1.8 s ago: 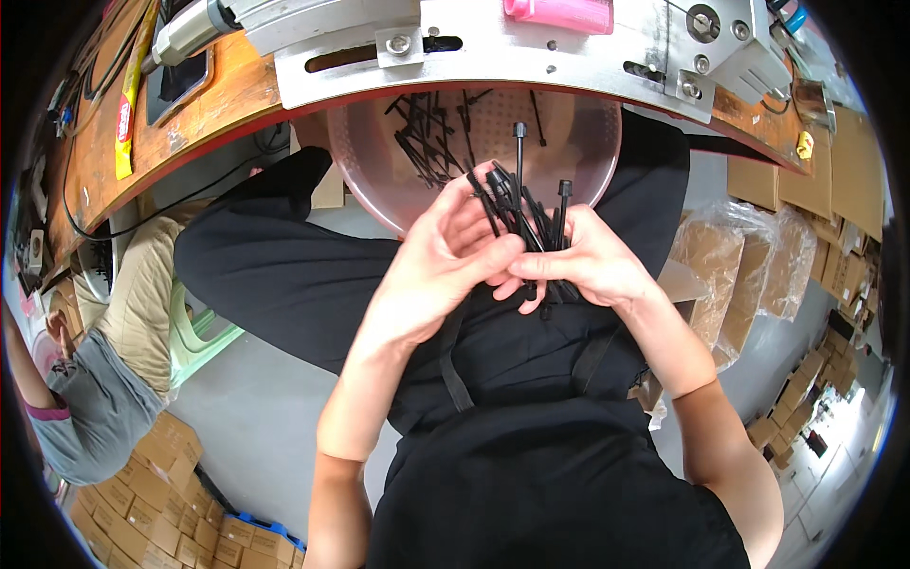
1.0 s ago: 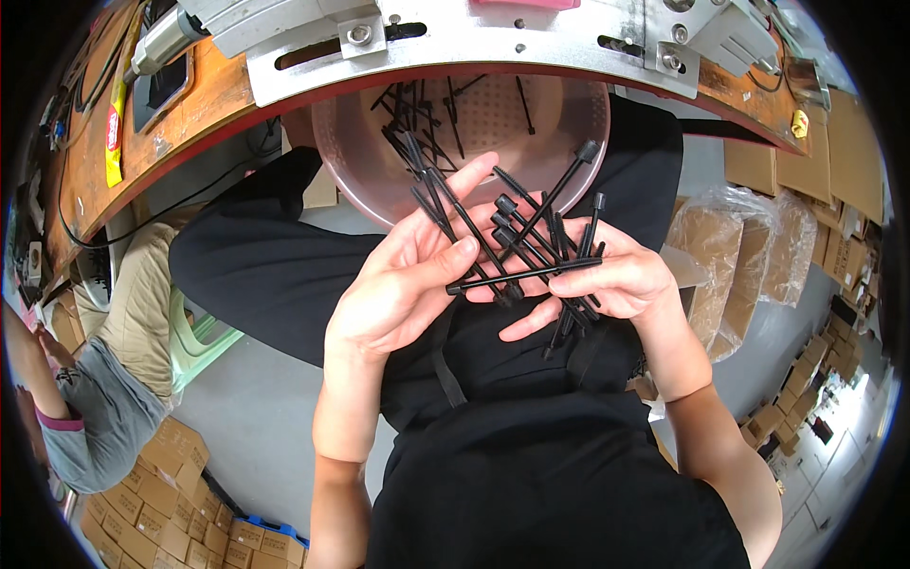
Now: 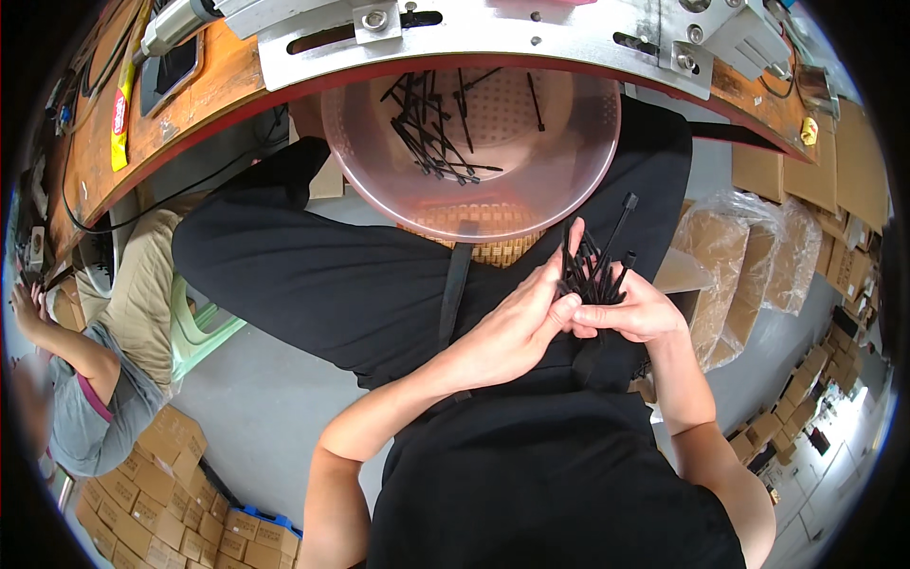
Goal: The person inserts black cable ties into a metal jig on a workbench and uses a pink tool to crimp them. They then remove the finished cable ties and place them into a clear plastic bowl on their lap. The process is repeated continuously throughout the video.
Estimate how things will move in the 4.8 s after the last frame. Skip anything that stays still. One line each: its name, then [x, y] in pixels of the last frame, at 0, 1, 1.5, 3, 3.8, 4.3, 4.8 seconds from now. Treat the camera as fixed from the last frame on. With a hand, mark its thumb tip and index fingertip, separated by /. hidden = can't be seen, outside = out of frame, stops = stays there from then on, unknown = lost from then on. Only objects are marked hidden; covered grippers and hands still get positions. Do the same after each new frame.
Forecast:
bunch of black plastic sticks: [594, 273] [658, 222] [677, 223] [696, 225] [700, 220] [665, 178] [506, 151]
left hand: [572, 299]/[568, 224] [533, 180]/[506, 146] [468, 163]/[454, 144] [461, 120]/[467, 112] [476, 147]/[478, 130] [379, 109]/[383, 97] [328, 114]/[328, 97]
right hand: [572, 316]/[567, 308] [648, 223]/[630, 220] [663, 221]/[651, 212] [691, 213]/[678, 226] [697, 207]/[680, 218] [637, 182]/[639, 200] [512, 155]/[507, 138]

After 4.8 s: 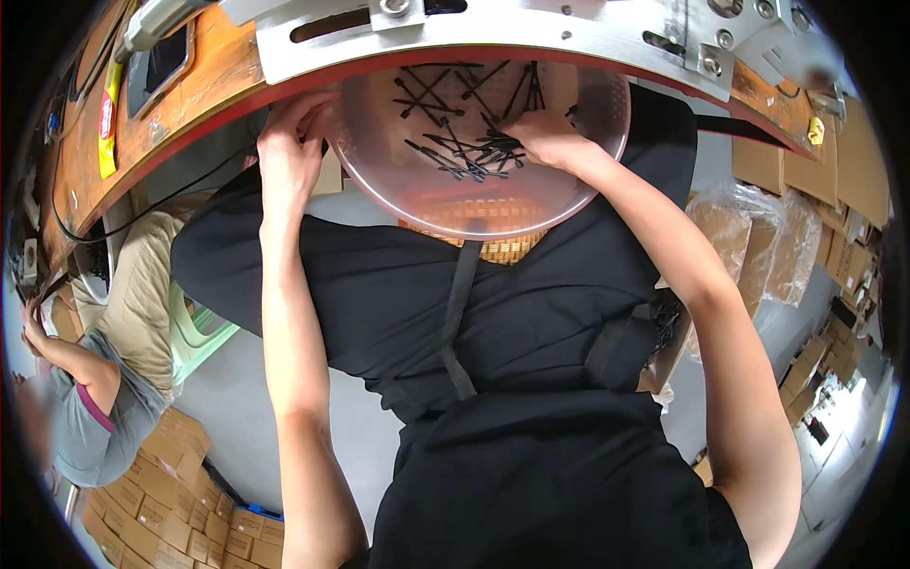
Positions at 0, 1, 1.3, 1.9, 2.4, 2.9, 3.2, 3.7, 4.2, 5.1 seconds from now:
bunch of black plastic sticks: [509, 144] [533, 101] [525, 139] [476, 175] [487, 102] hidden hidden hidden hidden hidden
left hand: [326, 110]/[326, 92] [313, 109]/[314, 94] [305, 108]/[305, 93] [296, 112]/[298, 97] [311, 112]/[311, 96] [483, 142]/[497, 113] [481, 205]/[477, 172] [523, 185]/[495, 152] [496, 237]/[480, 210] [433, 157]/[437, 142]
right hand: [516, 148]/[510, 130] [532, 127]/[546, 114] [538, 155]/[528, 130] [504, 186]/[484, 169] [502, 139]/[498, 84] [498, 268]/[501, 213] [499, 277]/[501, 218] [504, 283]/[506, 227] [527, 308]/[523, 263] [589, 85]/[587, 67]

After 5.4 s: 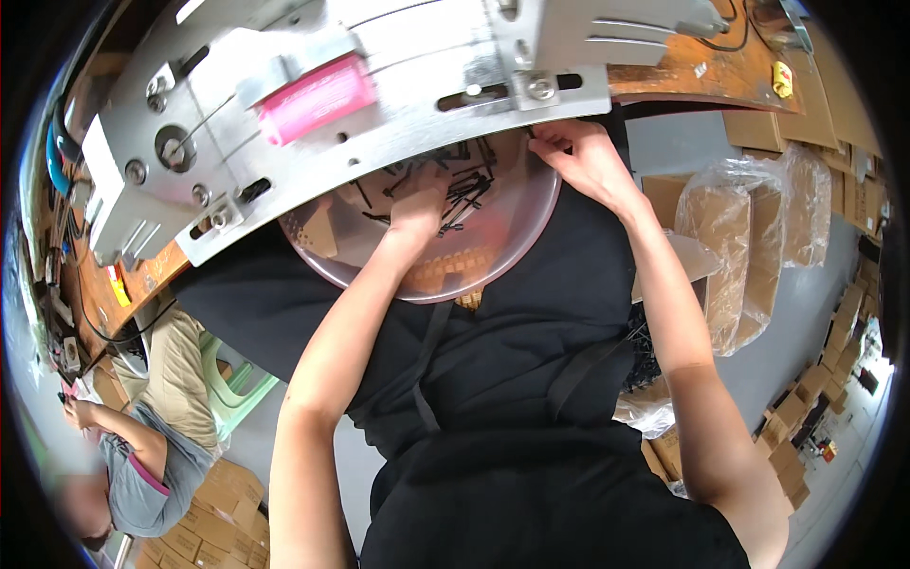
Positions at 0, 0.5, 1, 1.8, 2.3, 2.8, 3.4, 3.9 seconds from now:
translucent pink plastic bowl: [424, 199] [429, 208] [430, 202] [428, 209] [425, 197] [391, 231] [407, 223] [407, 223]
left hand: [440, 192]/[442, 178] [380, 178]/[377, 169] [364, 160]/[360, 150] [351, 161]/[343, 148] [404, 302]/[417, 292] unknown
right hand: [534, 144]/[536, 135] [540, 153]/[539, 144] [543, 155]/[537, 150] [507, 177]/[501, 166] [495, 214]/[489, 194] [493, 217]/[480, 189] unknown

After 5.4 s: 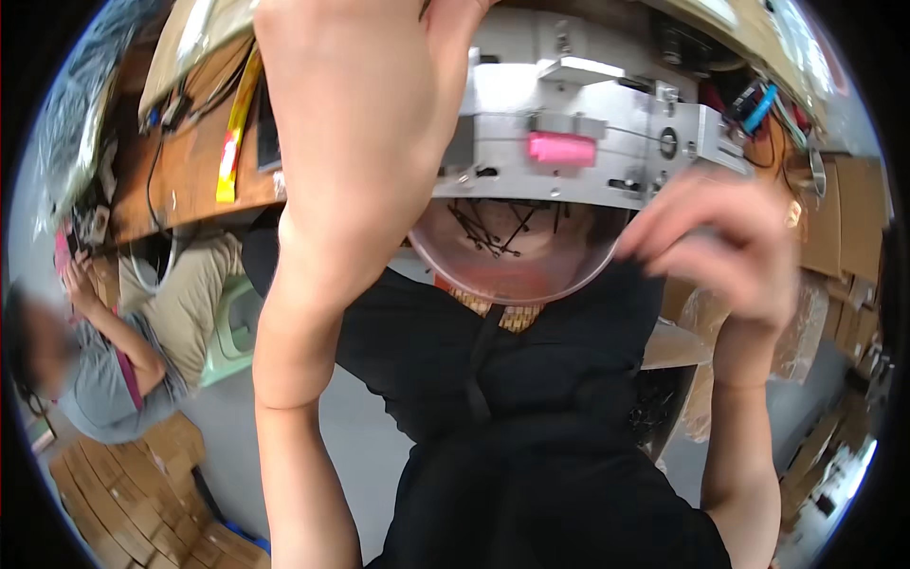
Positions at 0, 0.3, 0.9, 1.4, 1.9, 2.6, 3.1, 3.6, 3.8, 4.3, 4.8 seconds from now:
translucent pink plastic bowl: [518, 239] [538, 227] [540, 199] [519, 207] [531, 241] [540, 227] stops
black plastic stick with cap: hidden hidden hidden [288, 198] [459, 161] [599, 219] [633, 213] [646, 241] [612, 240] [574, 139] hidden
small black applicator tip: hidden hidden hidden hidden hidden [670, 151] [680, 162] [694, 176] hidden hidden hidden
left hand: outside [330, 198]/[311, 176] [252, 231]/[237, 216] [331, 253]/[319, 235] [487, 254]/[485, 225] [561, 284]/[607, 223] [577, 287]/[623, 233] [576, 320]/[628, 262] [574, 317]/[611, 240] [554, 231]/[585, 147] outside
right hand: [657, 267]/[657, 244] [521, 323]/[515, 312] [589, 275]/[580, 267] [570, 256]/[560, 249] [515, 302]/[507, 295] [692, 135]/[675, 120] [694, 141]/[675, 134] [684, 171]/[675, 164] [665, 180]/[654, 152] [725, 182]/[715, 168] outside

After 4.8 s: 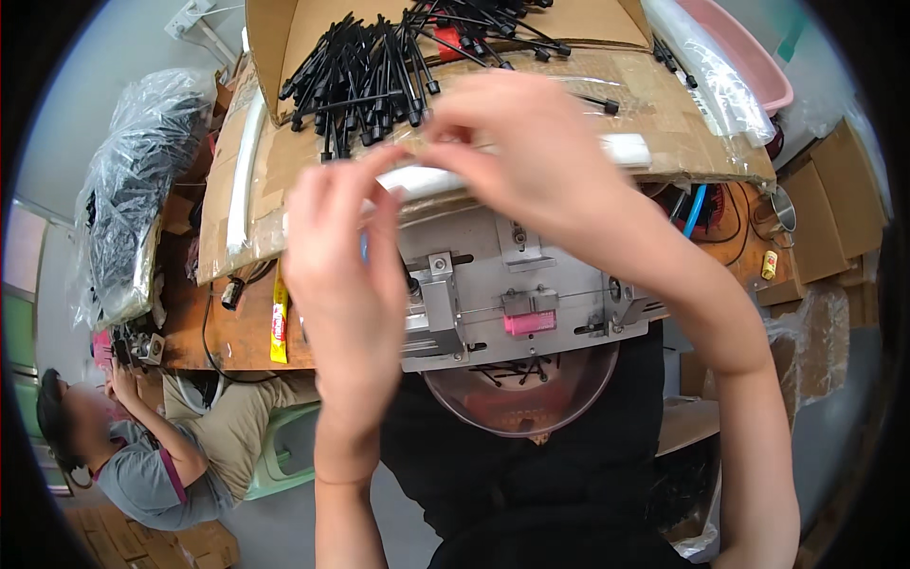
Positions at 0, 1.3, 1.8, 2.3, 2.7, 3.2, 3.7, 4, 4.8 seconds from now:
black plastic stick with cap: [586, 100] [573, 294] [569, 359] [583, 408] [525, 316] [531, 307] hidden hidden hidden
black plastic stick with cap: hidden hidden hidden hidden hidden hidden hidden [422, 117] [502, 304]
black plastic stick with cap: hidden hidden hidden hidden hidden hidden hidden [523, 89] [713, 91]
left hand: [386, 203]/[397, 159] [539, 363]/[561, 309] [536, 385]/[552, 345] [561, 474]/[579, 409] [536, 387]/[534, 325] [533, 376]/[533, 313] [332, 164]/[331, 142] [415, 151]/[424, 127] [507, 376]/[503, 308]
right hand: [446, 152]/[461, 141] [597, 240]/[574, 243] [594, 297]/[580, 303] [602, 366]/[590, 367] [637, 280]/[618, 269] [653, 261]/[632, 258] [398, 105]/[398, 95] [534, 87]/[532, 82] [743, 117]/[706, 78]

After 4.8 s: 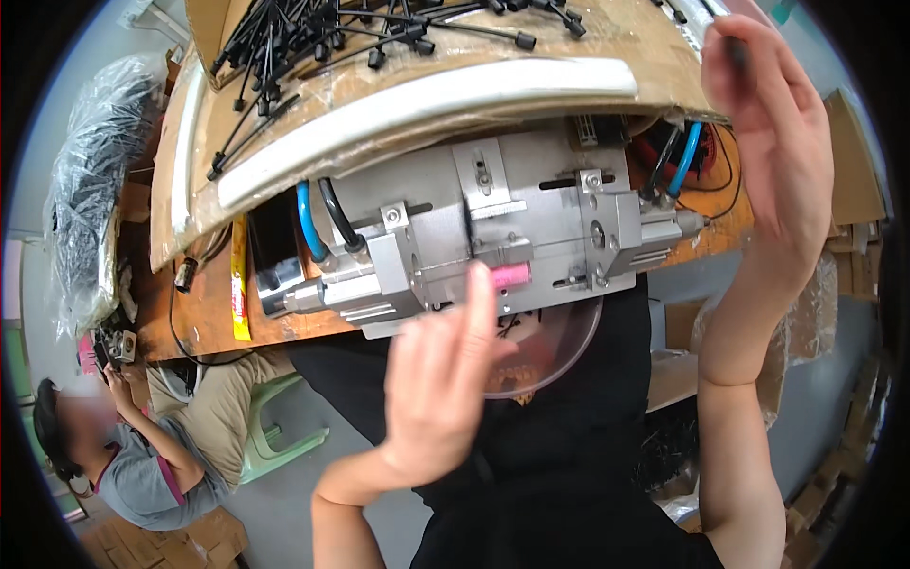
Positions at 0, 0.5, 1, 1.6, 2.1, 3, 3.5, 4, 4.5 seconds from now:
black plastic stick with cap: [472, 253] [498, 256] hidden hidden hidden hidden hidden hidden hidden
black plastic stick with cap: [718, 21] [705, 162] [505, 272] hidden hidden hidden hidden hidden hidden
black plastic stick with cap: [245, 125] [245, 125] [245, 125] [290, 93] [481, 281] hidden hidden hidden hidden
black plastic stick with cap: hidden hidden hidden hidden [702, 27] [506, 275] hidden hidden hidden
black plastic stick with cap: hidden hidden hidden hidden hidden [293, 92] [292, 91] [317, 122] [509, 257]
left hand: [483, 335]/[472, 257] [516, 330]/[510, 262] [470, 372]/[449, 303] [251, 150]/[260, 132] [487, 350]/[486, 281] [476, 372]/[465, 305] [267, 143]/[265, 126] [340, 245]/[326, 153] [503, 333]/[510, 266]
right hand: [754, 52]/[709, 9] [669, 268]/[680, 209] [526, 335]/[511, 274] [598, 29]/[597, 5] [715, 70]/[706, 29] [522, 336]/[508, 281] [503, 110]/[481, 74] outside [730, 163]/[711, 120]

